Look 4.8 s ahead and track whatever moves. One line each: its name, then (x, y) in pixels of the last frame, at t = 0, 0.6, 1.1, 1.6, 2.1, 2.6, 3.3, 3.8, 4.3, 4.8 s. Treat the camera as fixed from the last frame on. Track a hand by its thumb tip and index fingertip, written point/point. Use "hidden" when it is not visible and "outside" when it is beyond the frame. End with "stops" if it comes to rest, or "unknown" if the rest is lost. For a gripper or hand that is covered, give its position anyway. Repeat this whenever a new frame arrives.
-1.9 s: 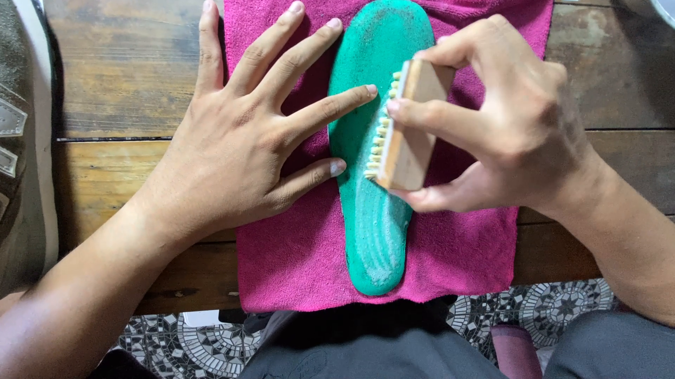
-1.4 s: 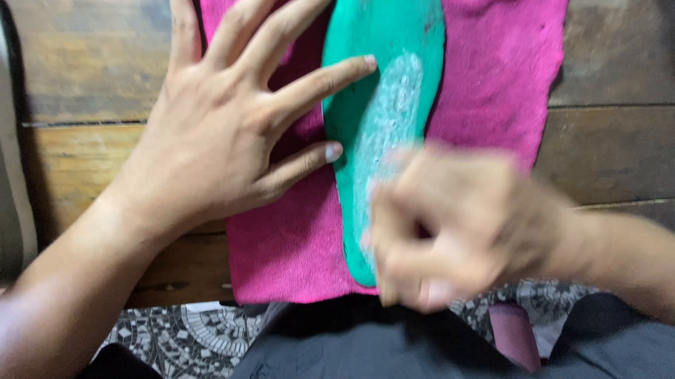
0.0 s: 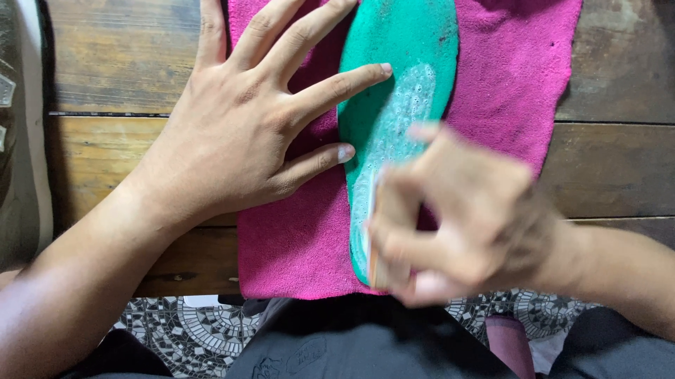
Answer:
wooden scrub brush: (382, 234) (388, 204) (369, 244) (418, 169) (393, 256) (419, 178) (425, 197) (435, 194) stops
right hand: (369, 261)/(380, 229) (371, 232)/(368, 209) (350, 271)/(353, 232) (389, 222)/(399, 166) (383, 267)/(385, 236) (405, 212)/(431, 165) (403, 261)/(410, 177) (414, 262)/(414, 174) (414, 265)/(416, 173) (412, 265)/(419, 172)

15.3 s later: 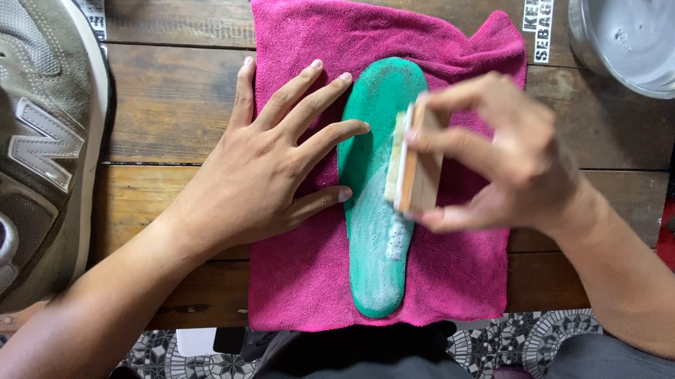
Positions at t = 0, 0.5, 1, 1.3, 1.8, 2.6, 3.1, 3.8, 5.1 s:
wooden scrub brush: (416, 158) (415, 171) (422, 148) (421, 157) (418, 173) (393, 277) (396, 251) (382, 253) (389, 252)
left hand: (353, 197)/(364, 127) (351, 198)/(365, 126) (351, 196)/(365, 126) (352, 197)/(365, 128) (353, 198)/(364, 128) (352, 197)/(364, 130) (355, 194)/(364, 127) (354, 196)/(364, 129) (355, 199)/(360, 107)
right hand: (404, 194)/(412, 130) (401, 205)/(409, 140) (401, 195)/(416, 128) (403, 203)/(414, 142) (406, 224)/(419, 162) (382, 296)/(406, 268) (389, 287)/(391, 247) (370, 295)/(367, 247) (379, 261)/(379, 222)

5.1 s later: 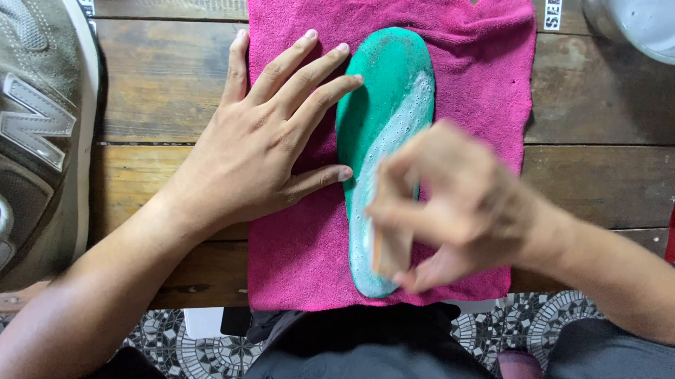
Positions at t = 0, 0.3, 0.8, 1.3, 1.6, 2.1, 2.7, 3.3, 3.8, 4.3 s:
wooden scrub brush: (390, 226) (409, 127) (391, 216) (400, 181) (407, 244) (432, 145) (407, 229) (408, 177) (427, 116) (393, 222)
right hand: (379, 236)/(380, 196) (390, 167)/(401, 133) (385, 243)/(384, 193) (392, 214)/(400, 161) (397, 254)/(403, 225) (405, 170)/(429, 144) (389, 233)/(405, 210) (389, 213)/(398, 167) (389, 163)/(405, 124) (388, 279)/(371, 213)

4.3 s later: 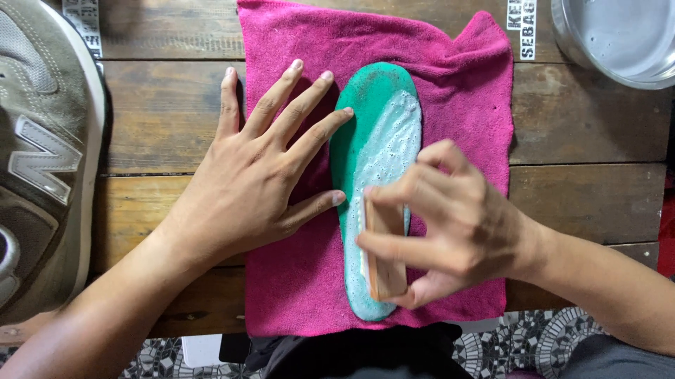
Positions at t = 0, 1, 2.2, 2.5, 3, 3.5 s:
wooden scrub brush: (384, 246) (364, 214) (359, 162) (356, 177) (367, 158) (384, 131)
left hand: (347, 197)/(352, 112) (345, 196)/(333, 86) (340, 200)/(344, 98) stops
right hand: (380, 303)/(362, 238) (350, 243)/(351, 198) (337, 203)/(344, 150) (336, 205)/(341, 154) (343, 196)/(351, 149) (358, 179)/(365, 128)

